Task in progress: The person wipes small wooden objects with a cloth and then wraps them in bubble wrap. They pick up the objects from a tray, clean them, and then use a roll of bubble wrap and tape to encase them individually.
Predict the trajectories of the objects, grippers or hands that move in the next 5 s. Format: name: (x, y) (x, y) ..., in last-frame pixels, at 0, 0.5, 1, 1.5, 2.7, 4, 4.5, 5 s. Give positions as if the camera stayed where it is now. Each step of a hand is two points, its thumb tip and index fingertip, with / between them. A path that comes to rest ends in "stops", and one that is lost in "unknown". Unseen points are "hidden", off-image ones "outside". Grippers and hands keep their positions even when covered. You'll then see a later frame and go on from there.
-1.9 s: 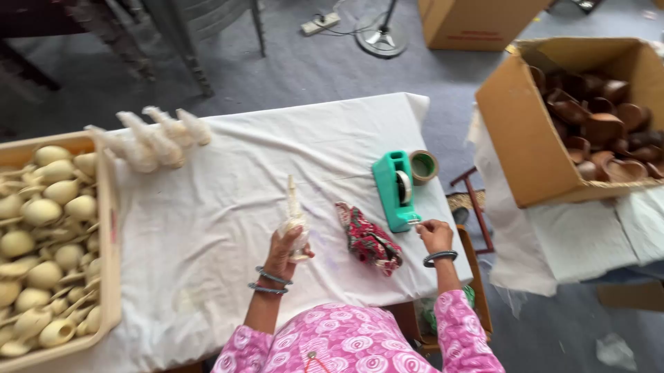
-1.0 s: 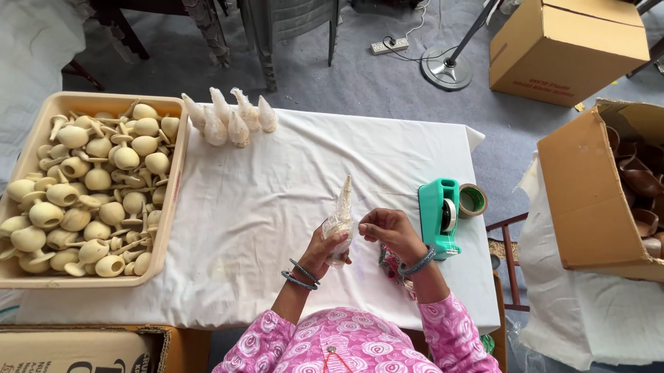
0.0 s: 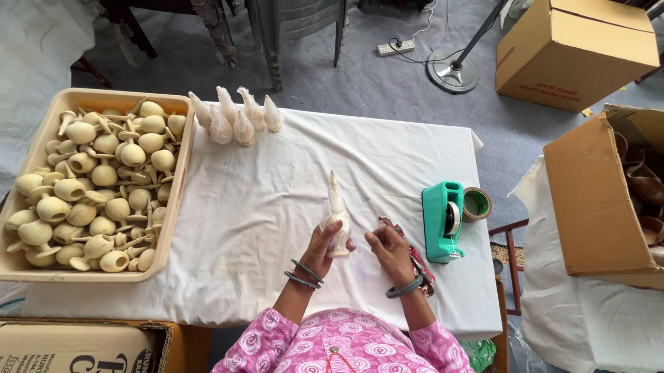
bubble-wrapped wooden object: (336, 220) (342, 214) (340, 227) (322, 208) (262, 116) (261, 113) (263, 115) (267, 130)
left hand: (337, 222)/(347, 221) (321, 213)/(341, 207) (343, 240)/(338, 218) (314, 239)/(299, 222) (302, 252)/(306, 255) stops
right hand: (367, 235)/(371, 240) (349, 249)/(355, 227) (356, 209)/(359, 191) (331, 195)/(333, 186) (277, 115)/(273, 106) (271, 112)/(282, 112) (274, 115)/(282, 105) (326, 194)/(330, 189)

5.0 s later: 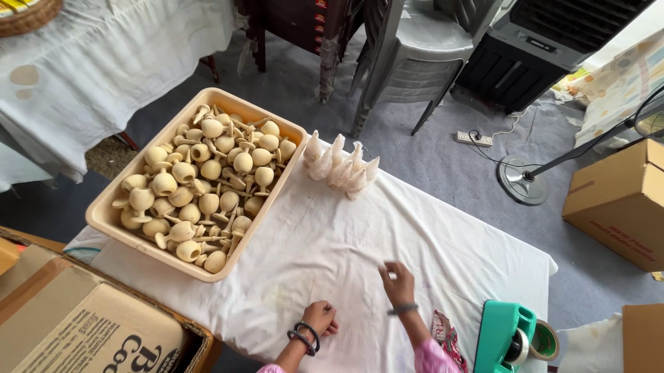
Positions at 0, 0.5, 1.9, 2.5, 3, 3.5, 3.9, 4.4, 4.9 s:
red patterned cloth: (446, 337) (446, 337) (446, 337) (487, 364) outside (467, 369) (464, 360) outside (465, 352)
small wooden goblet: hidden hidden (317, 273) (399, 285) (440, 344) (422, 312) (427, 308) (421, 317) (417, 316)
left hand: (333, 308)/(336, 314) (309, 248)/(304, 230) (314, 253)/(313, 252) (386, 284)/(392, 294) (424, 316)/(426, 345) (407, 301)/(409, 317) (400, 303)/(406, 302) (441, 340)/(431, 307) (435, 330)/(420, 304)
right hand: (380, 267)/(385, 263) (399, 317)/(413, 306) (403, 341)/(412, 323) (462, 329)/(472, 316) (461, 345)/(450, 327) (422, 323)/(442, 302) (413, 317)/(432, 304) (426, 334)/(428, 307) (427, 317)/(435, 310)

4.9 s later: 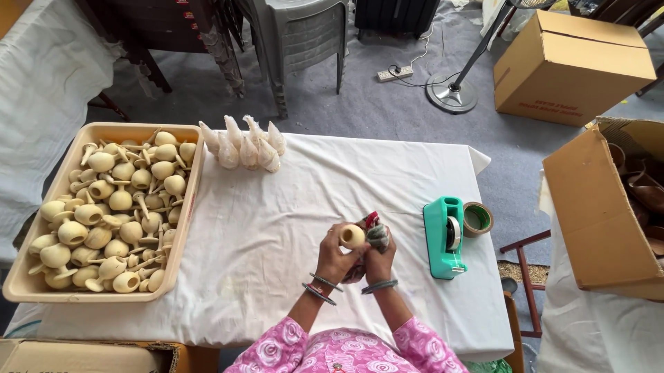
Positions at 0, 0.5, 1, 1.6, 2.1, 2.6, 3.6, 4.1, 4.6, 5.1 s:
red patterned cloth: (371, 241) (360, 248) (360, 240) (351, 254) (365, 261) (366, 259) (366, 225) (358, 252) (362, 269) (364, 273)
small wooden goblet: (352, 237) (346, 232) (347, 235) (339, 226) (355, 235) (354, 231) (355, 240) (343, 235) (346, 248) (347, 244)
left hand: (365, 240)/(350, 226) (359, 243)/(344, 225) (360, 247)/(356, 238) (348, 229)/(347, 216) (359, 248)/(354, 225) (359, 246)/(357, 218) (361, 250)/(353, 227) (349, 251)/(343, 221) (346, 255)/(352, 229) (357, 255)/(348, 233)
right hand: (364, 234)/(369, 226) (364, 231)/(369, 217) (355, 225)/(356, 223) (341, 254)/(348, 227) (356, 247)/(362, 232) (357, 250)/(360, 229) (355, 220)/(357, 218) (357, 257)/(355, 235) (358, 274)/(349, 253) (362, 258)/(360, 245)

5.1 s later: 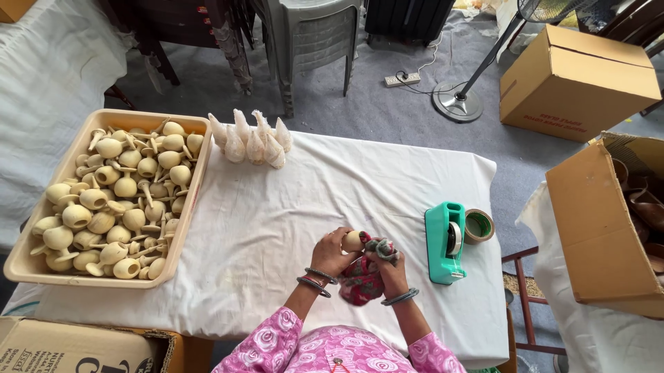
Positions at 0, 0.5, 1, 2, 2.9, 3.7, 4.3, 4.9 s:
red patterned cloth: (367, 271) (355, 247) (359, 253) (355, 262) (360, 265) (354, 265) (368, 254) (363, 266)
small wooden goblet: (352, 241) (347, 230) (349, 235) (345, 237) (346, 241) (344, 247) (337, 234) (354, 253)
left hand: (361, 253)/(353, 231) (353, 233)/(351, 228) (357, 239)/(348, 225) (350, 248)/(348, 226) (359, 250)/(344, 228) (346, 259)/(350, 231) (349, 244)/(334, 228) (356, 272)/(366, 254)
right hand: (366, 256)/(365, 243) (355, 259)/(361, 229) (355, 253)/(362, 236) (343, 258)/(347, 240) (358, 248)/(356, 251) (340, 260)/(347, 237) (357, 247)/(362, 242) (355, 257)/(350, 241)

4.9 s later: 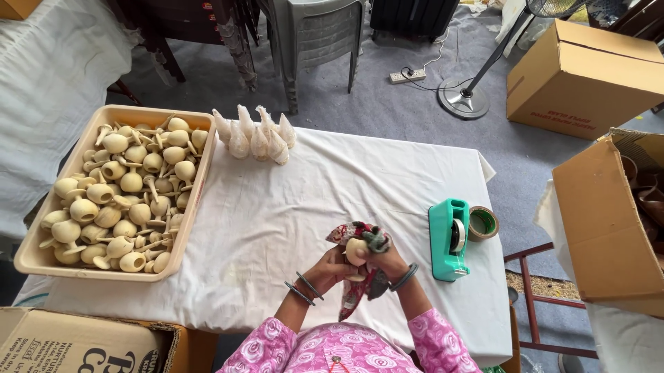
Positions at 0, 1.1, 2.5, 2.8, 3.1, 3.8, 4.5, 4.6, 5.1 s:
red patterned cloth: (364, 264) (352, 270) (380, 296) (380, 296) (380, 296) (380, 296) (380, 296) (380, 296) (376, 242)
small wooden goblet: (356, 252) (345, 242) (361, 239) (357, 214) (352, 218) (346, 215) stops
small wooden stick with knob: hidden hidden hidden hidden hidden (148, 187) (151, 218) (167, 221) (257, 233)
left hand: (357, 270)/(367, 253) (358, 249)/(342, 235) (358, 254)/(331, 228) (309, 267)/(298, 259) (298, 256)/(292, 250) (160, 194)/(153, 197) (137, 212)/(147, 215) (174, 220)/(179, 224) (354, 246)/(352, 251)
right hand: (356, 255)/(351, 239) (346, 261)/(350, 248) (353, 250)/(353, 224) (348, 223)/(357, 202) (344, 225)/(353, 206) (393, 260)/(406, 244) (376, 299)/(403, 269) (371, 309)/(394, 270) (383, 256)/(379, 237)

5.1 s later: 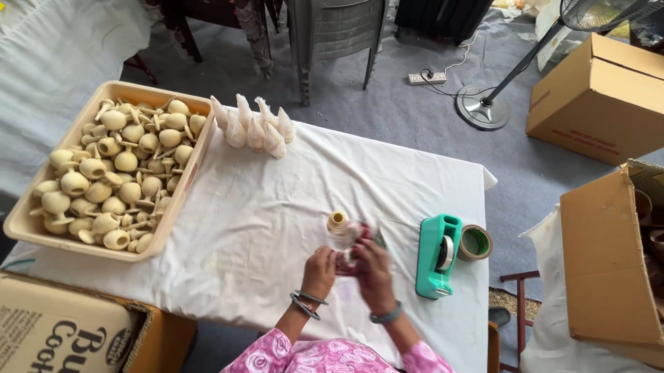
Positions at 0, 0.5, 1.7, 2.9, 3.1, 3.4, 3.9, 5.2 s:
red patterned cloth: (355, 252) (351, 266) (344, 253) (345, 250) (355, 251) (334, 258) (338, 263) (338, 224)
small wooden stick with knob: (240, 222) (338, 253) (331, 258) (330, 255) (320, 241) (314, 241) (302, 230) (327, 231)
left hand: (334, 251)/(331, 256) (338, 244)/(330, 252) (332, 262)/(330, 258) (332, 259)/(336, 251) (319, 240)/(321, 239) (315, 240)/(319, 238) (296, 225)/(301, 229) (330, 237)/(330, 224)
right hand: (360, 266)/(358, 247) (348, 266)/(350, 256) (346, 244)/(344, 243) (347, 242)/(349, 236) (361, 244)/(361, 238) (335, 249)/(336, 241) (337, 260)/(341, 251) (336, 220)/(343, 211)

